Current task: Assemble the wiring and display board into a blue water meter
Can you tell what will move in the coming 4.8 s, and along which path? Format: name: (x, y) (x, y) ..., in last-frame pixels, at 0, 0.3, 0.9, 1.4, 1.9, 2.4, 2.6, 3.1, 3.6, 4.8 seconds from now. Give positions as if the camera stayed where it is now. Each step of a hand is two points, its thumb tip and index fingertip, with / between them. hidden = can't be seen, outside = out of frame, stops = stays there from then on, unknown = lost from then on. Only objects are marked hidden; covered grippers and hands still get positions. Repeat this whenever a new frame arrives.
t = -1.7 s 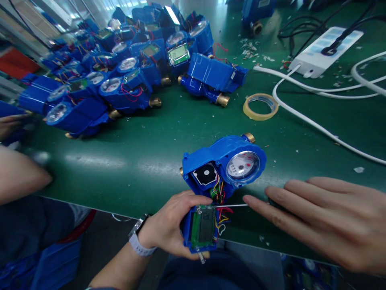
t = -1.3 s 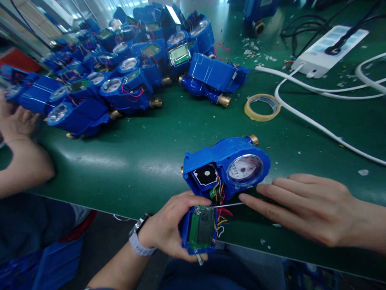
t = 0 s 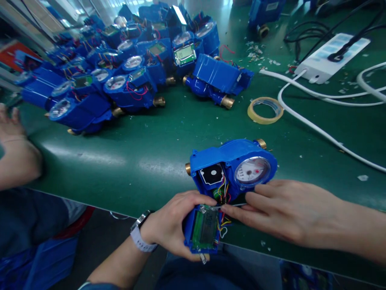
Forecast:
LCD display board in blue tray: (204, 229) (205, 227) (204, 229) (206, 229) (210, 230) (211, 233) (213, 233) (212, 232) (213, 235) (211, 235)
open blue water meter body: (231, 170) (232, 169) (231, 169) (233, 170) (232, 169) (232, 171) (232, 170) (231, 170) (239, 176) (245, 182)
screwdriver with dark green handle: (238, 206) (236, 206) (233, 207) (245, 218) (246, 223) (246, 227) hidden hidden hidden outside
left hand: (211, 259)/(216, 205) (210, 257)/(218, 202) (211, 263)/(216, 204) (214, 264)/(216, 202) (218, 260)/(222, 204) (220, 258)/(223, 207) (221, 254)/(224, 210) (219, 249)/(223, 211) (218, 252)/(225, 214) (216, 262)/(221, 214)
right hand: (255, 208)/(226, 206) (252, 210)/(221, 212) (240, 210)/(212, 210) (254, 224)/(230, 215) (269, 240)/(228, 226) (259, 234)/(226, 222) (253, 230)/(224, 230) (244, 229)/(214, 226) (242, 233)/(220, 235) outside

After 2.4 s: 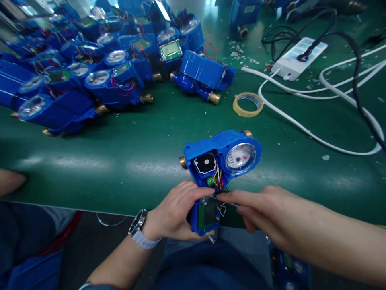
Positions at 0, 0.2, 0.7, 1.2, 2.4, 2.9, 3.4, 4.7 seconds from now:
LCD display board in blue tray: (206, 215) (207, 215) (207, 215) (207, 218) (206, 219) (203, 219) (203, 220) (206, 230)
open blue water meter body: (222, 160) (222, 158) (221, 159) (228, 164) (234, 169) (233, 172) (233, 172) (243, 175)
screwdriver with dark green handle: (236, 206) hidden hidden hidden (258, 285) (271, 251) (244, 220) (256, 208)
left hand: (215, 237)/(215, 191) (216, 233)/(216, 193) (214, 230)/(216, 194) (213, 233)/(217, 198) (212, 243)/(214, 199) (209, 241)/(210, 199) (210, 242)/(211, 201) (214, 274)/(220, 202)
right hand: (248, 211)/(219, 205) (242, 207)/(217, 211) (235, 208)/(208, 209) (233, 213)/(214, 218) outside/(235, 263) (270, 252)/(259, 246) (259, 232)/(240, 220) (285, 212)/(259, 209)

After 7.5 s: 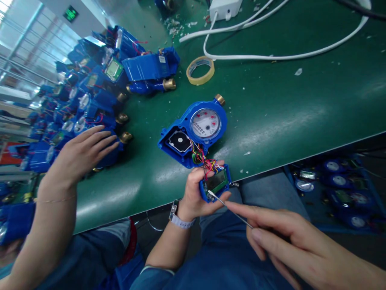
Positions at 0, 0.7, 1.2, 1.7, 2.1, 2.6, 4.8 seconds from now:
LCD display board in blue tray: (216, 183) (214, 186) (216, 183) (213, 182) (215, 183) (225, 176) (230, 168)
screwdriver with dark green handle: (249, 225) (244, 228) (241, 242) (227, 238) (246, 224) (255, 181) hidden
left hand: (232, 202)/(211, 175) (234, 208)/(210, 180) (233, 196)/(210, 178) (231, 194)/(207, 178) (215, 204)/(202, 173) (215, 199)/(206, 170) (243, 197)/(233, 149)
right hand: (247, 227)/(223, 203) (235, 232)/(216, 206) (226, 241)/(213, 205) (212, 227)/(201, 210) (238, 222)/(228, 203) (230, 192)/(247, 182) unknown

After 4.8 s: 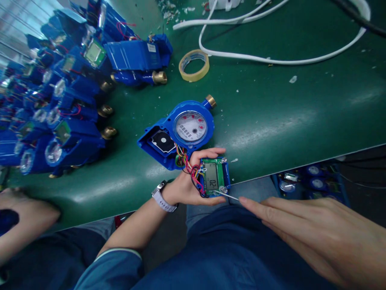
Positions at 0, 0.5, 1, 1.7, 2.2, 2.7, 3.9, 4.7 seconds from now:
screwdriver with dark green handle: hidden (242, 202) (243, 203) (240, 202) (242, 204) (240, 208) (234, 197) (232, 200)
left hand: (225, 207)/(219, 158) (225, 207)/(216, 158) (225, 205)/(215, 158) (222, 206)/(211, 156) (225, 205)/(213, 155) (224, 208)/(209, 155) (221, 212)/(210, 157) (221, 212)/(212, 158)

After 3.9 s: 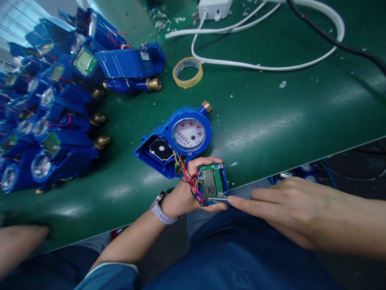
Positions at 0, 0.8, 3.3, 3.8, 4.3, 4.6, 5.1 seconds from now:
right hand: (271, 203)/(227, 198) (268, 212)/(226, 205) unknown

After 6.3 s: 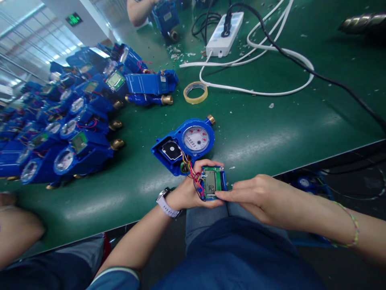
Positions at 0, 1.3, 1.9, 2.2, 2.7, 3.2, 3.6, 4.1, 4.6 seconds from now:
right hand: (237, 197)/(214, 198) (229, 198)/(224, 198) (221, 201)/(216, 208) (222, 202)/(209, 203) (212, 198)/(211, 203) (212, 199)/(210, 204) (213, 199)/(211, 201) (212, 194)/(215, 199) (211, 192)/(217, 201)

